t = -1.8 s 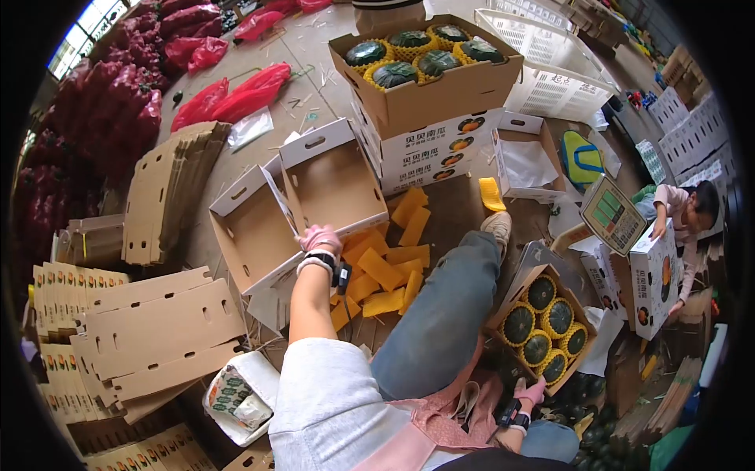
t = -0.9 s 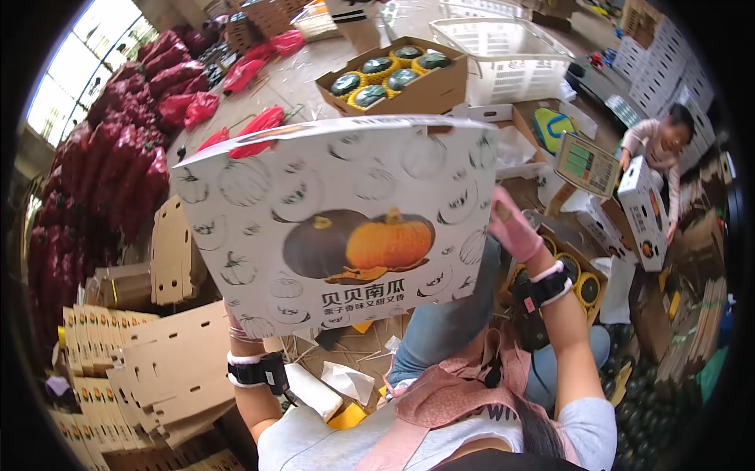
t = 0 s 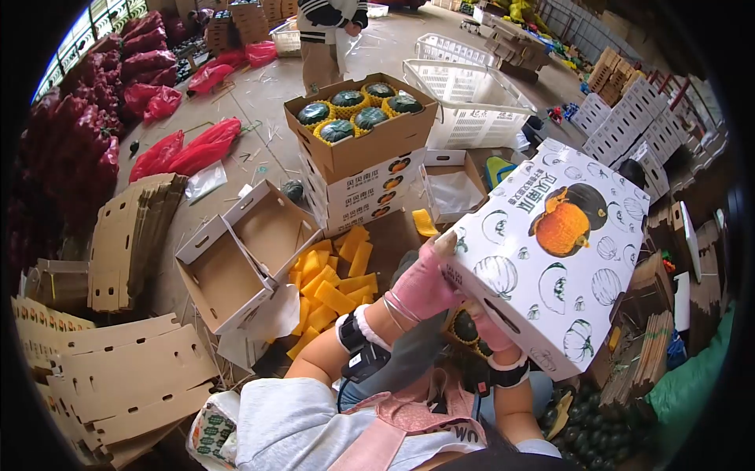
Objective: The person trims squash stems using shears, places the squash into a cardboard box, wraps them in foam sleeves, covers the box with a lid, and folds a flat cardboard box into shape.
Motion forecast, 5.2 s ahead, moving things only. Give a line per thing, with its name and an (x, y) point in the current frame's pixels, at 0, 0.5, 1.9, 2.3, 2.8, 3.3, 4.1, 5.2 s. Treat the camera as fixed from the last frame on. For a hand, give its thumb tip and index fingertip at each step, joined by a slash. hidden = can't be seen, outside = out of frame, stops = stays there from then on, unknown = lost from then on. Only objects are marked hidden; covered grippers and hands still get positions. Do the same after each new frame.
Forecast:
white pumpkin-print box lid: (552, 247) (401, 99) (359, 104) (361, 109) (364, 111) (366, 113) (373, 116) (373, 116)
open cardboard box of six sleeved squash: (470, 332) (470, 332) (470, 332) (470, 332) (470, 332) (470, 332) (470, 332) (492, 325)
left hand: (444, 230)/(477, 228) (293, 74)/(317, 71) (279, 83)/(291, 104) (305, 97)/(296, 72) (331, 122)/(328, 109) (327, 131)/(327, 116) (445, 299)/(444, 274) (436, 298)/(434, 275)
right hand: (465, 301)/(481, 269) (532, 110)/(512, 112) (436, 78)/(424, 102) (424, 88)/(441, 81) (434, 139)/(430, 125) (598, 377)/(599, 370) (544, 382)/(562, 362) (527, 374)/(546, 344)

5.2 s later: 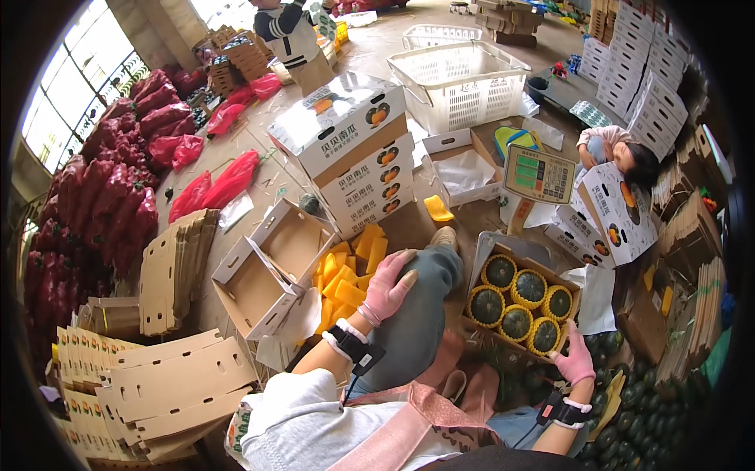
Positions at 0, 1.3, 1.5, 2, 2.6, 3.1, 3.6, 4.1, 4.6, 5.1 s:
left hand: (415, 275)/(413, 252) (416, 276)/(412, 252) (416, 276)/(412, 253) (415, 276)/(412, 253) (415, 276)/(412, 253) (411, 269)/(408, 243) (321, 152)/(312, 140) (360, 162)/(357, 147) (436, 272)/(438, 259) (435, 270)/(434, 255)

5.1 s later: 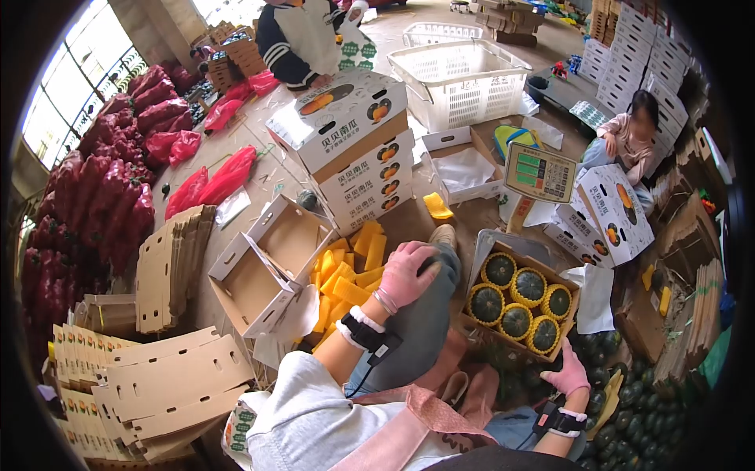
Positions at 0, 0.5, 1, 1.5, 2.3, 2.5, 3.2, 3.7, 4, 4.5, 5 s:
white pumpkin-print box lid: (337, 115) (337, 115) (337, 115) (337, 115) (347, 111) (346, 108) (355, 130) (359, 167) (394, 270) (457, 302) (456, 304)
left hand: (437, 267)/(436, 253) (432, 265)/(431, 250) (428, 264)/(427, 248) (429, 264)/(427, 248) (297, 141)/(306, 149) (298, 133)/(315, 133) (274, 186)/(297, 181) (269, 241)/(279, 215) (297, 323)/(321, 285) (371, 302)/(375, 270) (383, 285)/(381, 255)
right hand: (543, 378)/(566, 336) (542, 380)/(564, 336) (542, 380)/(563, 336) (541, 380)/(563, 337) (536, 355)/(552, 323) (519, 279)/(530, 255) (399, 107)/(402, 124) (420, 177)/(427, 169) (507, 329)/(503, 302) (539, 377)/(525, 355) (550, 344)/(541, 317)

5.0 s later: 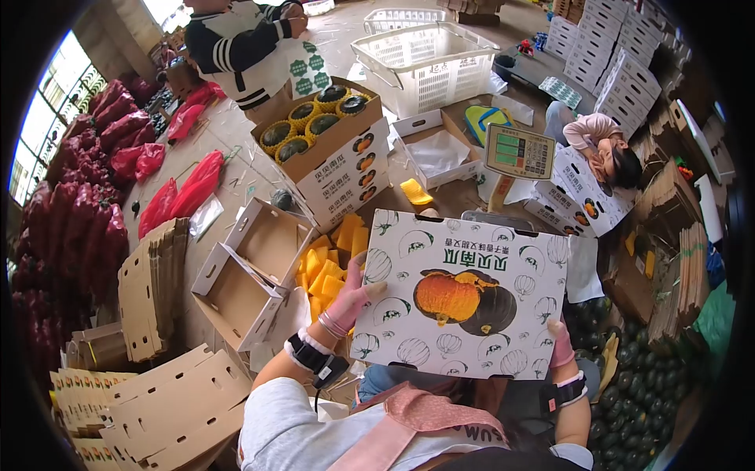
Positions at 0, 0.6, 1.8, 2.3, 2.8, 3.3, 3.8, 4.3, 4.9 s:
white pumpkin-print box lid: (460, 294) (462, 296) (355, 298) (343, 274) hidden hidden hidden (348, 235) (348, 235)
open cardboard box of six sleeved squash: (522, 275) (522, 275) (522, 275) (522, 275) (522, 275) (526, 284) (519, 281) (506, 283) (506, 283)
left hand: (384, 285)/(374, 252) (381, 297)/(377, 262) (303, 342)/(324, 332) (327, 316)/(340, 315) (332, 274)/(327, 281) (441, 265)/(445, 248) (496, 269)/(508, 252) (510, 298)/(526, 285) (524, 272)/(532, 269)
right hand: (553, 320)/(539, 295) (552, 339)/(533, 322) (391, 251)/(395, 261) (465, 240)/(456, 229) (562, 353)/(557, 352) (508, 310)/(505, 314) (511, 316)/(515, 319) (640, 260)/(643, 280) (613, 224)/(610, 235)

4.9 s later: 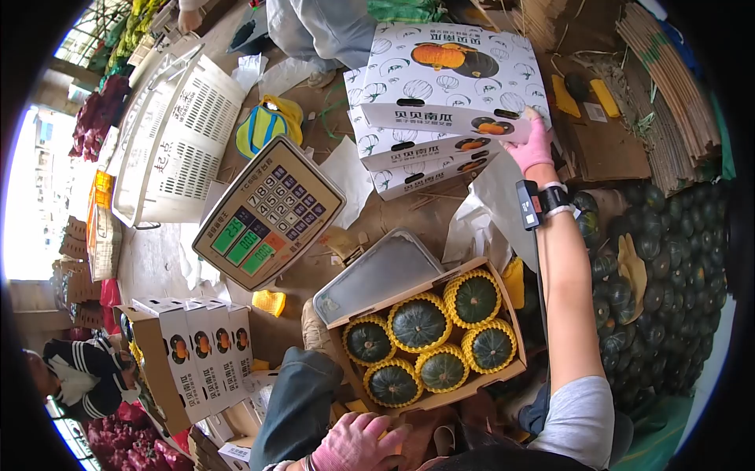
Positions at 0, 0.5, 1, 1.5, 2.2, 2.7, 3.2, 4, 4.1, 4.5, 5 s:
open cardboard box of six sleeved squash: (427, 338) (427, 338) (427, 338) (427, 338) (427, 338) (427, 338) (433, 338) (499, 228) (501, 182) (485, 172) (489, 173)
white pumpkin-print box lid: (454, 77) (470, 100) (427, 84) (449, 120) stops
left hand: (392, 444)/(406, 425) (385, 438)/(393, 415) (402, 436)/(414, 414) (375, 456)/(390, 432) (375, 468)/(386, 444) outside/(393, 466) (369, 401)/(355, 380) outside/(411, 431) outside/(441, 466) outside/(451, 468) outside
right hand: (525, 109)/(532, 119) (555, 134)/(540, 136) (483, 99)/(520, 98) (408, 169)/(412, 150) (407, 191)/(409, 159) (446, 433)/(436, 427) (456, 390)/(449, 374) (566, 330)/(546, 295) (575, 285)/(553, 247) (550, 235)/(523, 203) (545, 230)/(515, 209)

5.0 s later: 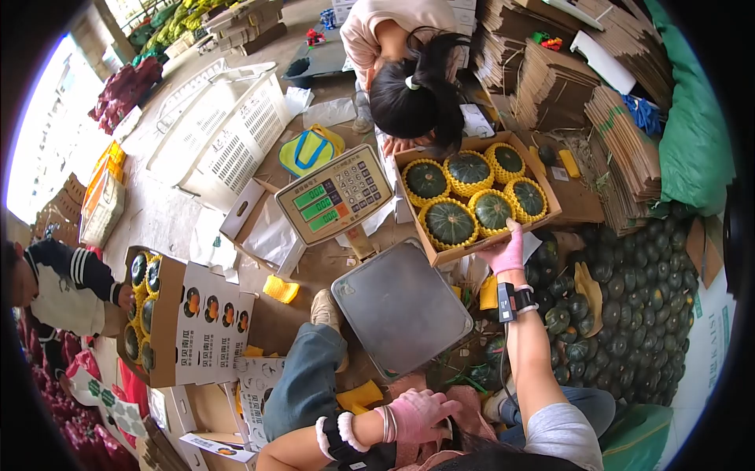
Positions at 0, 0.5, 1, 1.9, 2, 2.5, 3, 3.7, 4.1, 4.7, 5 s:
open cardboard box of six sleeved squash: (478, 197) (479, 195) (476, 182) (449, 129) stops
left hand: (442, 433)/(459, 405) (436, 437)/(452, 414) (432, 438)/(443, 419) (443, 437)/(455, 413) (442, 440)/(457, 416) (432, 411)/(441, 392) (388, 364)/(403, 340) (432, 391)/(444, 370) (461, 390)/(472, 369) (427, 335)/(435, 312) (366, 312)/(379, 288)
right hand: (511, 218)/(493, 213) (515, 220)/(497, 212) (513, 201)/(492, 201) (584, 303)/(584, 287) (615, 384)/(629, 368) outside outside unknown

